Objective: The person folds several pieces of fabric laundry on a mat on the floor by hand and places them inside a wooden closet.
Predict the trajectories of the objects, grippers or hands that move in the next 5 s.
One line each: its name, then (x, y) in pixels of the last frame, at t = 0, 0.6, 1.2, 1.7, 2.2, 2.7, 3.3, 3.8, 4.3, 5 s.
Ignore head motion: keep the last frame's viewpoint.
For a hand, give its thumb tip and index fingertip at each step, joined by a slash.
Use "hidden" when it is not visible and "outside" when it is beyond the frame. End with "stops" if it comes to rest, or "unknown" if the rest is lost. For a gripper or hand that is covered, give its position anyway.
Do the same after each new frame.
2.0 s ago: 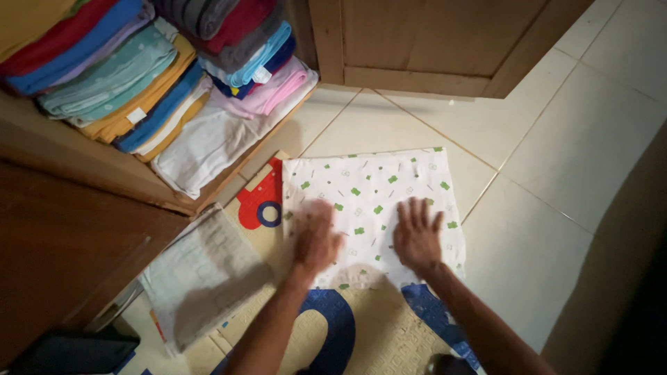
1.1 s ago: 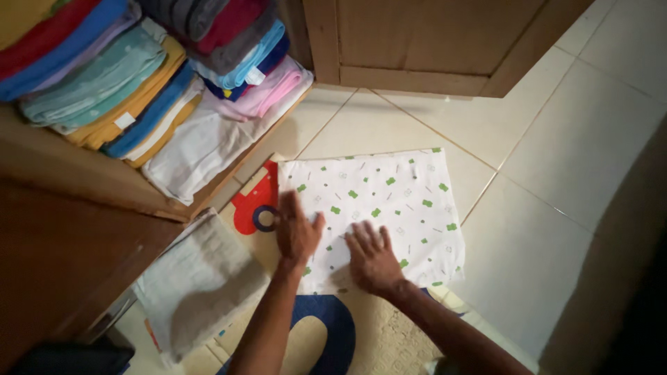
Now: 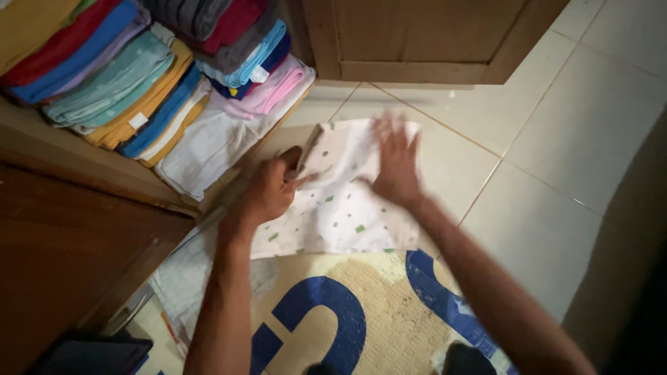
white cloth with green print: (342, 193) (359, 167) (378, 202) (378, 202) (378, 202) (378, 202) (378, 202) (378, 202) (378, 202) (382, 233)
left hand: (302, 178)/(303, 166) (250, 208)/(257, 212) (364, 239)/(351, 209) (346, 212)/(334, 184) (345, 206)/(331, 180) (344, 206)/(329, 182) (383, 193)/(380, 169) (357, 229)/(349, 205) (308, 228)/(277, 214) (303, 240)/(301, 232)
right hand: (358, 185)/(374, 130) (441, 204)/(433, 184) (397, 216)/(408, 187) (380, 204)/(387, 176) (372, 183)/(380, 157) (364, 190)/(364, 166) (395, 208)/(405, 181) (384, 215)/(393, 189) (381, 242)/(381, 220) (379, 309)/(363, 288)

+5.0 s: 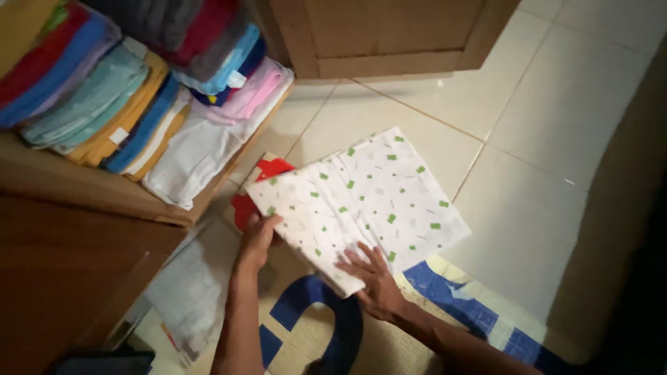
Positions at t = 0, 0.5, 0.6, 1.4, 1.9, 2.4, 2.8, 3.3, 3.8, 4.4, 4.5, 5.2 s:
white cloth with green print: (360, 208) (394, 193) (393, 191) (377, 199) (377, 199) (377, 199) (377, 199) (377, 199) (370, 196) (393, 208) (393, 208) (372, 186)
left hand: (279, 217)/(278, 209) (415, 144)/(396, 108) (433, 149)/(421, 111) (393, 187)/(385, 160) (351, 166)/(337, 143) (379, 232)/(364, 203) (368, 184)/(354, 158) (378, 213)/(371, 182) (363, 275)/(377, 244) (420, 251)/(421, 229) (410, 242)/(412, 219) (353, 189)/(360, 180)
right hand: (353, 282)/(337, 263) (404, 249)/(395, 249) (409, 251)/(397, 256) (398, 237)/(410, 218) (417, 214)/(434, 187) (363, 154)/(369, 129) (386, 216)/(391, 189) (394, 222)/(393, 195) (429, 212)/(436, 195) (449, 216)/(469, 209) (445, 222)/(460, 214) (355, 212)/(355, 183)

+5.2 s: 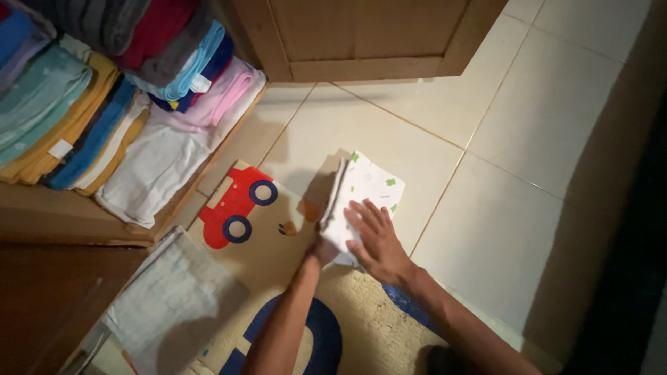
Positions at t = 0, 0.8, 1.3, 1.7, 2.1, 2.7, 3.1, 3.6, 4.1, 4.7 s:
white cloth with green print: (363, 208) (365, 223) (365, 223) (365, 223) (365, 223) (365, 223) (362, 227) (324, 245) (301, 265) (301, 256)
left hand: (344, 213)/(350, 202) (336, 245)/(318, 219) (336, 244)/(321, 217) (333, 245)/(321, 216) (334, 242)/(319, 216) (335, 244)/(321, 218) (355, 249)/(336, 235) (312, 262)/(317, 253) (272, 257)/(282, 253) (272, 252)/(280, 244)
right hand: (349, 242)/(346, 209) (341, 207)/(356, 175) (343, 252)/(353, 217) (323, 225)/(321, 196) (343, 254)/(349, 222) (342, 264)/(345, 230) (374, 252)/(406, 225) (346, 244)/(349, 243) (339, 258)/(337, 263) (344, 256)/(336, 254)

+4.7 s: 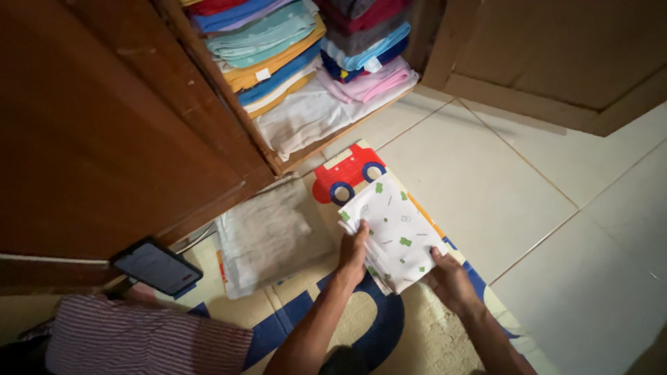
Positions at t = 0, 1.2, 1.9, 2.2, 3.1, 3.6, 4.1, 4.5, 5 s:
white cloth with green print: (392, 233) (417, 132) stops
pale green checked cloth: (273, 233) (273, 233) (268, 222) (278, 219) (472, 239) (451, 237) stops
left hand: (366, 221)/(370, 219) (361, 215)/(354, 189) (317, 239)/(312, 238) (306, 212)/(302, 211) (347, 156)/(342, 163) (424, 231)/(425, 209) (419, 234)/(415, 206) (408, 223)/(404, 198) (460, 262)/(462, 234)
right hand: (430, 250)/(419, 247) (397, 166)/(403, 141) (372, 213)/(376, 194) (354, 228)/(357, 202) (631, 272)/(623, 268) (435, 223)/(450, 200) (490, 234)/(511, 214) (454, 247)/(464, 222) (471, 247)/(478, 224)

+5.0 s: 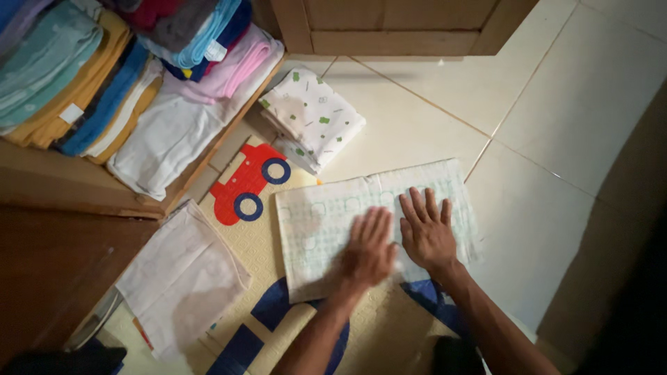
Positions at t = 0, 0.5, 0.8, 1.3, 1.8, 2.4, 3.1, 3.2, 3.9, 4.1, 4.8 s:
pale green checked cloth: (375, 229) (375, 229) (375, 229) (361, 220) (370, 204) (368, 209) (368, 209) (368, 209) (368, 209) (368, 209) (377, 206)
left hand: (395, 243)/(389, 213) (364, 230)/(358, 206) (330, 213)/(314, 184) (301, 198)/(293, 190) (293, 257)/(301, 249) (351, 227)/(340, 197) (359, 219)/(345, 193) (387, 231)/(376, 200) (341, 222)/(330, 195) (318, 215)/(314, 199) (298, 213)/(292, 214)
right hand: (403, 222)/(404, 195) (402, 220)/(404, 194) (402, 220)/(408, 192) (391, 185)/(401, 167) (433, 240)/(416, 223) (422, 183)/(433, 155) (428, 198)/(434, 172) (426, 196)/(431, 170) (423, 197)/(429, 171) (424, 199)/(429, 174) (305, 273)/(303, 259)

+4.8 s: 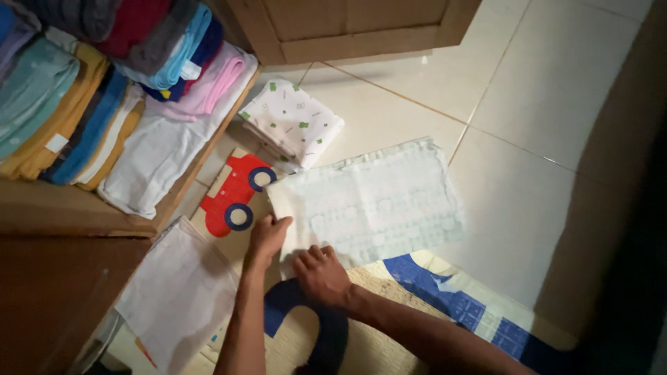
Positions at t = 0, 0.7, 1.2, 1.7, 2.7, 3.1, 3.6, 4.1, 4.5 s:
pale green checked cloth: (365, 206) (399, 218) (420, 216) (415, 217) (398, 217) (389, 212) (263, 156) outside outside
left hand: (289, 219)/(283, 221) (428, 187)/(417, 169) (469, 198)/(466, 178) (472, 205)/(464, 191) (374, 206)/(355, 181) (364, 206)/(348, 196) (213, 180)/(210, 175) outside outside
right hand: (298, 278)/(295, 264) (412, 269)/(407, 269) (450, 257)/(451, 269) (451, 261)/(459, 273) (417, 212)/(443, 184) (411, 216)/(413, 217) (315, 150)/(311, 144) outside outside

